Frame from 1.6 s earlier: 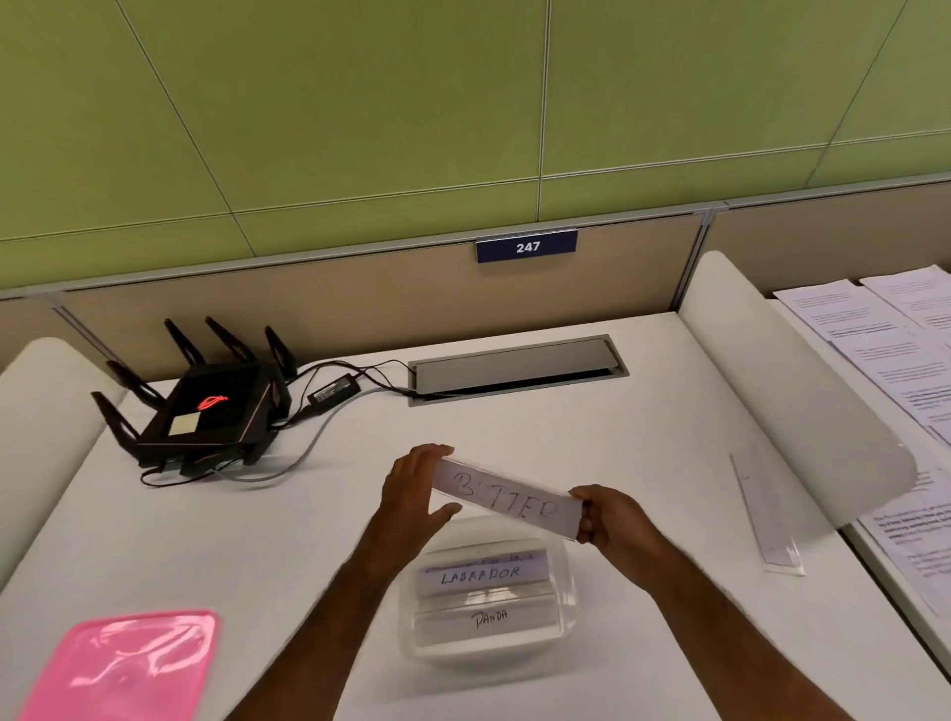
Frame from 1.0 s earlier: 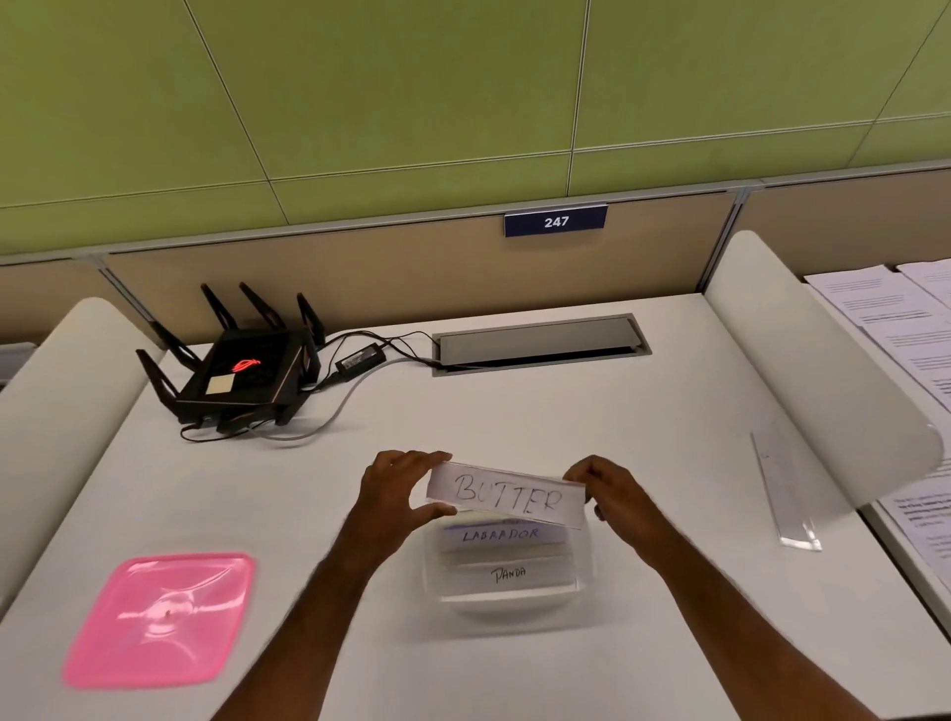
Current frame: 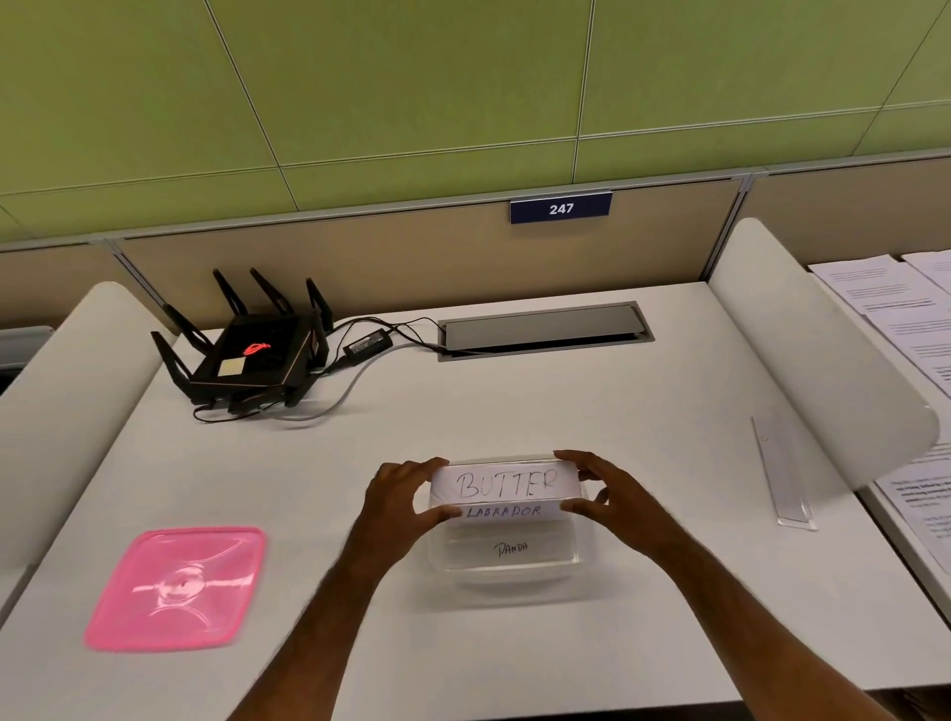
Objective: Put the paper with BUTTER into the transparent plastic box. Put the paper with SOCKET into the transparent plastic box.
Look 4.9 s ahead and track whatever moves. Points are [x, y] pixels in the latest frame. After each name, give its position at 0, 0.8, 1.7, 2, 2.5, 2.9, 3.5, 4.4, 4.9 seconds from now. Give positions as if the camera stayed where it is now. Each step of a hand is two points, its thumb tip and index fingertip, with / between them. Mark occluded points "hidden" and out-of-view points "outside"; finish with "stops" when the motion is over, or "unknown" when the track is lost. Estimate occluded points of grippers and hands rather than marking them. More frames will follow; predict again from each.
paper label reading BUTTER: [505, 483] [515, 521] [513, 551] stops
paper label reading SOCKET: [783, 470] [783, 470] [783, 470] [783, 470] [783, 470] [783, 470] [783, 470] [786, 458] [773, 448]
left hand: [459, 510]/[444, 462] [474, 562]/[454, 512] [460, 543]/[456, 536] [456, 531]/[459, 538] [491, 521]/[484, 519] [583, 478]/[584, 464] [713, 467]/[707, 436] [774, 419]/[774, 399] [746, 405]/[765, 384]
right hand: [562, 501]/[559, 454] [576, 545]/[564, 495] [571, 533]/[565, 525] [574, 532]/[563, 526] [584, 504]/[571, 490] [667, 490]/[673, 479] [767, 519]/[809, 500] [798, 496]/[796, 494] [805, 489]/[795, 477]

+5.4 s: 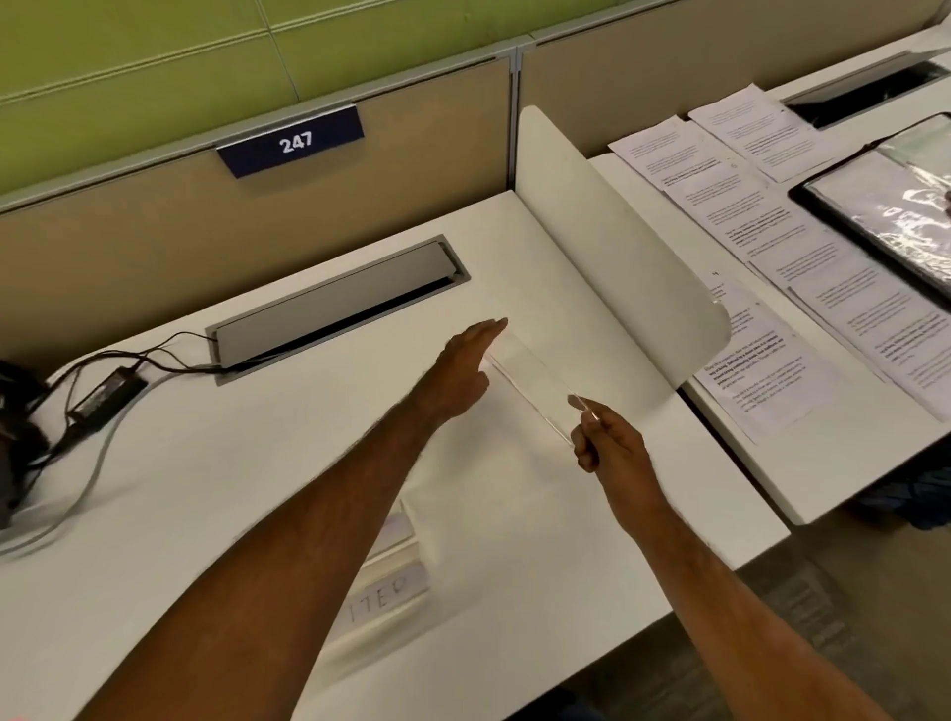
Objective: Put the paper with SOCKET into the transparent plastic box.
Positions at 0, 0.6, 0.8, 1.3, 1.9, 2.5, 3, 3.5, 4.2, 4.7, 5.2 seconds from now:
paper label reading SOCKET: [533, 385] [421, 445] [386, 466] [333, 516] [296, 545] [295, 563] [309, 559] [324, 567] [332, 565] [327, 565] [322, 567]
left hand: [474, 375]/[499, 322] [362, 451]/[370, 389] [326, 480]/[326, 420] [269, 550]/[253, 500] [253, 605]/[218, 547] [256, 629]/[219, 566] [267, 626]/[232, 570] [268, 602]/[256, 577] [248, 594]/[260, 598] [256, 607]/[260, 599] [165, 591]/[145, 568]
right hand: [589, 415]/[571, 401] [482, 453]/[459, 447] [445, 471]/[424, 468] [402, 502]/[391, 509] [362, 573]/[350, 489] [364, 563]/[347, 507] [384, 558]/[361, 508] [388, 548]/[374, 525] [419, 522]/[402, 540] [394, 534]/[364, 529] [243, 542]/[256, 493]

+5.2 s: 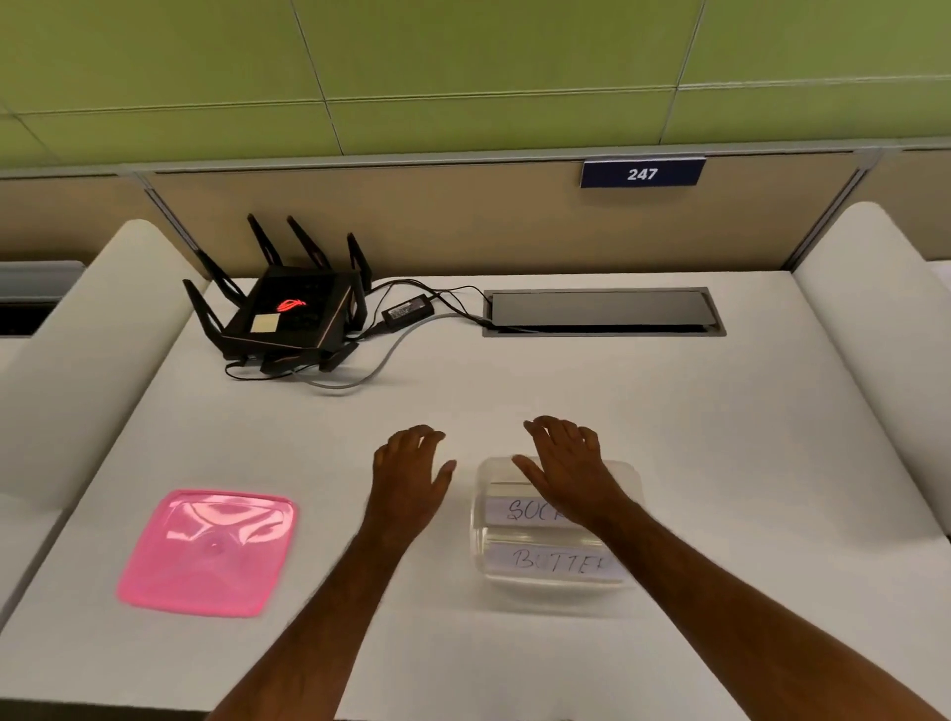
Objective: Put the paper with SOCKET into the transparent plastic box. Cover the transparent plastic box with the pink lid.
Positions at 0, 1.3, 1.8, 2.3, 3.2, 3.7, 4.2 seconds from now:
pink plastic lid: [210, 551] [210, 551] [219, 549] [241, 517] [367, 413] [475, 434] [531, 480]
left hand: [449, 464]/[440, 440] [190, 545]/[144, 533] [180, 546]/[136, 547] [185, 516]/[148, 517] [254, 420]/[276, 406] [389, 427]/[367, 421] [450, 486]/[441, 452]
right hand: [521, 457]/[530, 426] [296, 522]/[318, 496] [278, 557]/[296, 520] [294, 510]/[312, 483] [470, 406]/[457, 414] [574, 439]/[572, 444] [622, 516]/[626, 466]

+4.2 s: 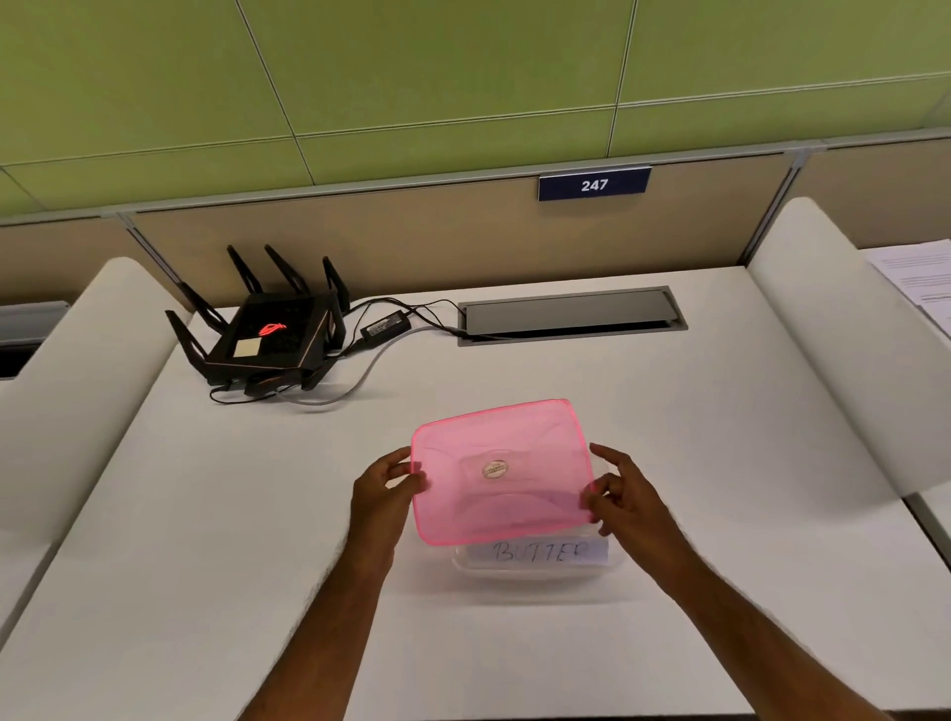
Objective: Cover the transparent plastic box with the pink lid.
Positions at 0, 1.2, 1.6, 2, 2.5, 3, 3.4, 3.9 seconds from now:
pink plastic lid: [501, 471] [536, 506] stops
left hand: [425, 483]/[416, 452] [453, 488]/[457, 469] [451, 486]/[458, 464] [454, 489]/[459, 466] [453, 489]/[460, 466] [455, 486]/[453, 479] [451, 494]/[450, 527] [449, 498]/[452, 520]
right hand: [588, 498]/[587, 450] [612, 505]/[619, 494] [611, 506]/[620, 497] [616, 512]/[624, 499] [576, 482]/[594, 445] stops

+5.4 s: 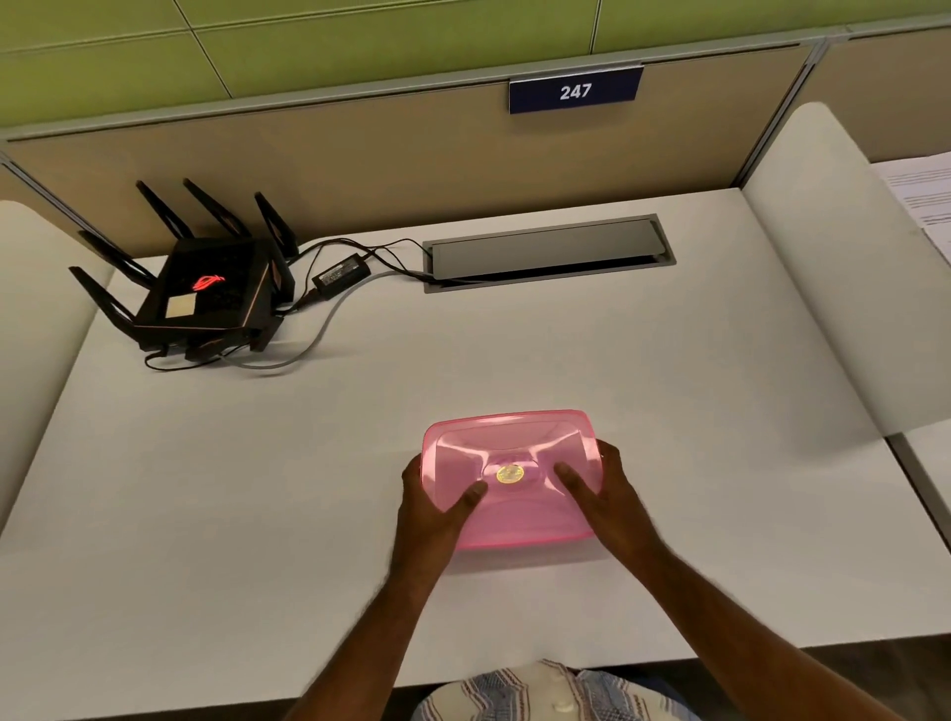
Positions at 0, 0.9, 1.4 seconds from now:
pink plastic lid: [511, 477] [519, 419] [519, 403]
transparent plastic box: [513, 495] [519, 438] [520, 421]
left hand: [484, 482]/[431, 451] [491, 425]/[444, 401] [491, 408]/[448, 387]
right hand: [560, 463]/[584, 440] [564, 402]/[589, 386] [564, 386]/[586, 374]

